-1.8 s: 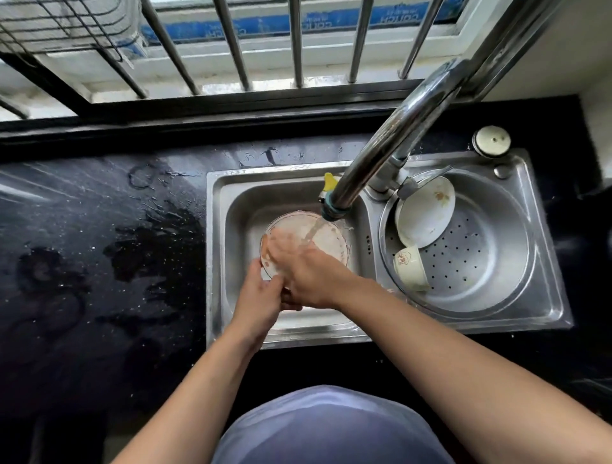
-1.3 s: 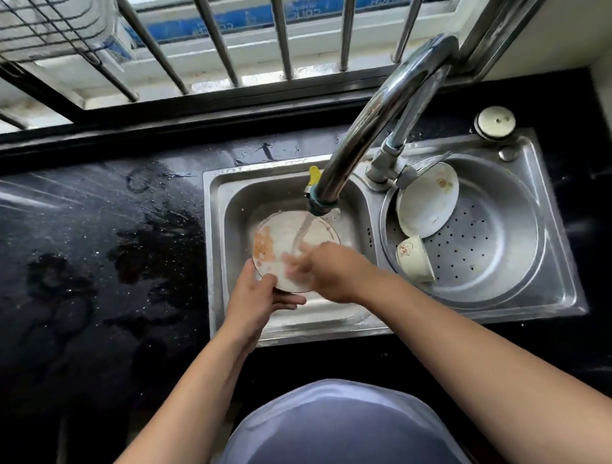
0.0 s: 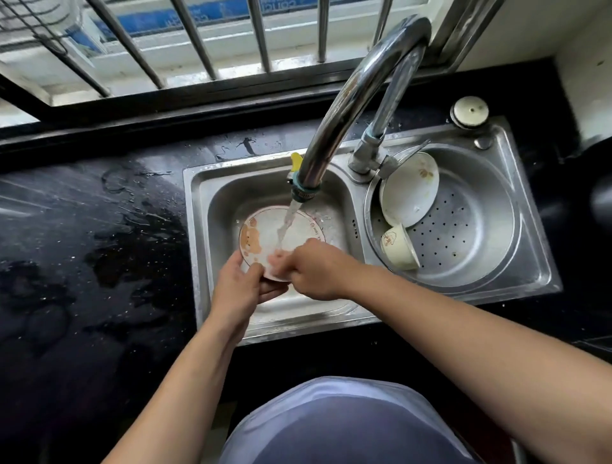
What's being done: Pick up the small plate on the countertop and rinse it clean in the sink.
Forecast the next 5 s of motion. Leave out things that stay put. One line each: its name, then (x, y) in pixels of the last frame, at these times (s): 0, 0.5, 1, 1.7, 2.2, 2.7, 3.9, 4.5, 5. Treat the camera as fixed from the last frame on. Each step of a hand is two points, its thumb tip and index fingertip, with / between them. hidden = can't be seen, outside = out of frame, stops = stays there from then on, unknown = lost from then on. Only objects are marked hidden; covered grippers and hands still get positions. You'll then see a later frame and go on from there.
small white plate with orange bear print: (282, 243) (284, 254) (280, 239) (275, 246) (284, 248) (291, 254) (334, 268) (496, 256) (480, 266)
left hand: (264, 262)/(270, 247) (267, 276)/(275, 255) (264, 269)/(271, 259) (248, 264)/(251, 244) (250, 251)/(256, 228) (278, 278)/(290, 264) (303, 267)/(312, 247) (414, 330)/(429, 301) (415, 336)/(424, 299)
right hand: (286, 268)/(275, 271) (298, 259)/(294, 251) (411, 216)/(390, 205) (412, 145)/(411, 142) (335, 245)/(324, 222) (312, 230)/(315, 202) (346, 251)/(340, 249) (498, 273)/(499, 270) (487, 278)/(484, 283)

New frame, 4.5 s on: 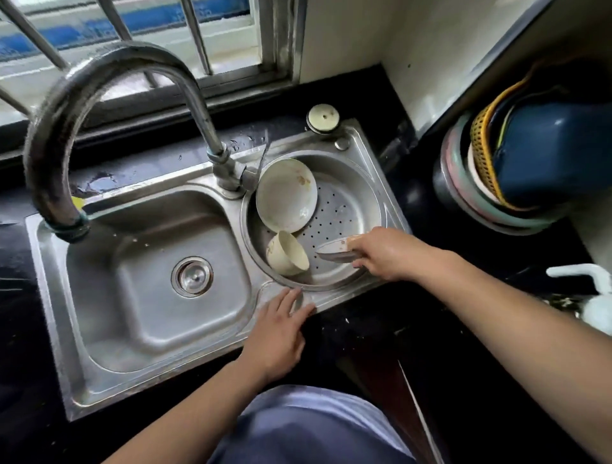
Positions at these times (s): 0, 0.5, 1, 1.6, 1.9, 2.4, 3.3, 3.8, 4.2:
small white plate with orange bear print: (342, 250) (336, 263) (335, 261) (332, 257) (332, 257) (332, 256) (332, 252) (335, 249) (338, 242)
left hand: (297, 335)/(310, 302) (302, 340)/(309, 301) (303, 336)/(310, 299) (302, 339)/(309, 300) (302, 338)/(309, 301) (301, 337)/(308, 300) (301, 337)/(308, 302) (297, 337)/(308, 301) (272, 365)/(296, 332)
right hand: (352, 264)/(355, 260) (355, 269)/(353, 274) (353, 279)/(335, 275) (342, 283)/(331, 271) (341, 286)/(331, 270) (338, 286)/(333, 270) (332, 274)/(332, 273) (335, 270)/(333, 268) (355, 301)/(352, 291)

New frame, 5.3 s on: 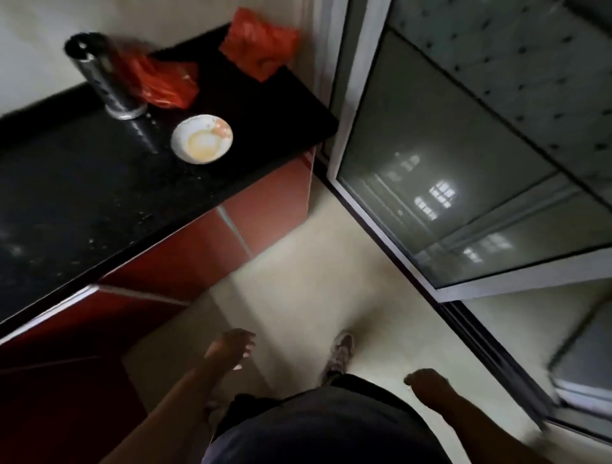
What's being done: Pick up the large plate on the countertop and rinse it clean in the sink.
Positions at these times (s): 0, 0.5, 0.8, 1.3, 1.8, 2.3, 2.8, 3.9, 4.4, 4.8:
white bear-print plate with lettered rim: (202, 139) (202, 139) (202, 139) (213, 134) (211, 176) (245, 311) (115, 459) outside outside outside
right hand: (415, 373)/(405, 368) (389, 242)/(389, 250) (315, 157)/(315, 162) (229, 115)/(229, 113) (218, 154)/(213, 156) (232, 284)/(228, 287) (100, 427)/(95, 427) outside outside outside

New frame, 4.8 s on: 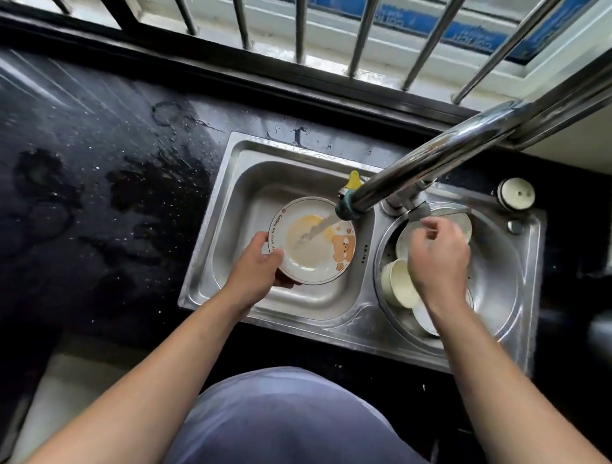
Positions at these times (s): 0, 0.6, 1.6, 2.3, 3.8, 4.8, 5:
white bear-print plate with lettered rim: (312, 240) (297, 249) (295, 239) (282, 233) (296, 242) (326, 259) (362, 275)
left hand: (281, 252)/(285, 243) (269, 269)/(270, 254) (275, 259)/(282, 249) (262, 255)/(271, 245) (268, 259)/(279, 245) (296, 281)/(307, 280) (328, 293)/(337, 287)
right hand: (419, 233)/(418, 230) (317, 266)/(315, 259) (289, 266)/(284, 262) (276, 269)/(262, 254) (309, 263)/(307, 252) (415, 241)/(411, 221) (408, 253)/(393, 262)

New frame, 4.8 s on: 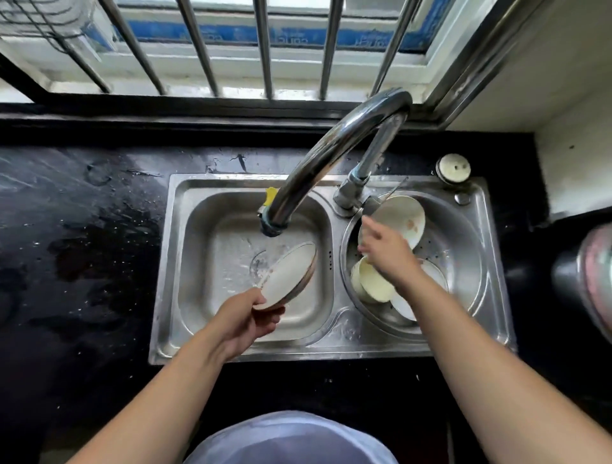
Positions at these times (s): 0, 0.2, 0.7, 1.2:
white bear-print plate with lettered rim: (288, 276) (323, 283) (436, 265) (459, 239)
left hand: (264, 305)/(275, 301) (299, 308)/(307, 300) (377, 296)/(383, 296) (336, 366)/(350, 350)
right hand: (366, 236)/(359, 217) (356, 250)/(347, 262) (476, 254)/(469, 256) (488, 232)/(482, 228)

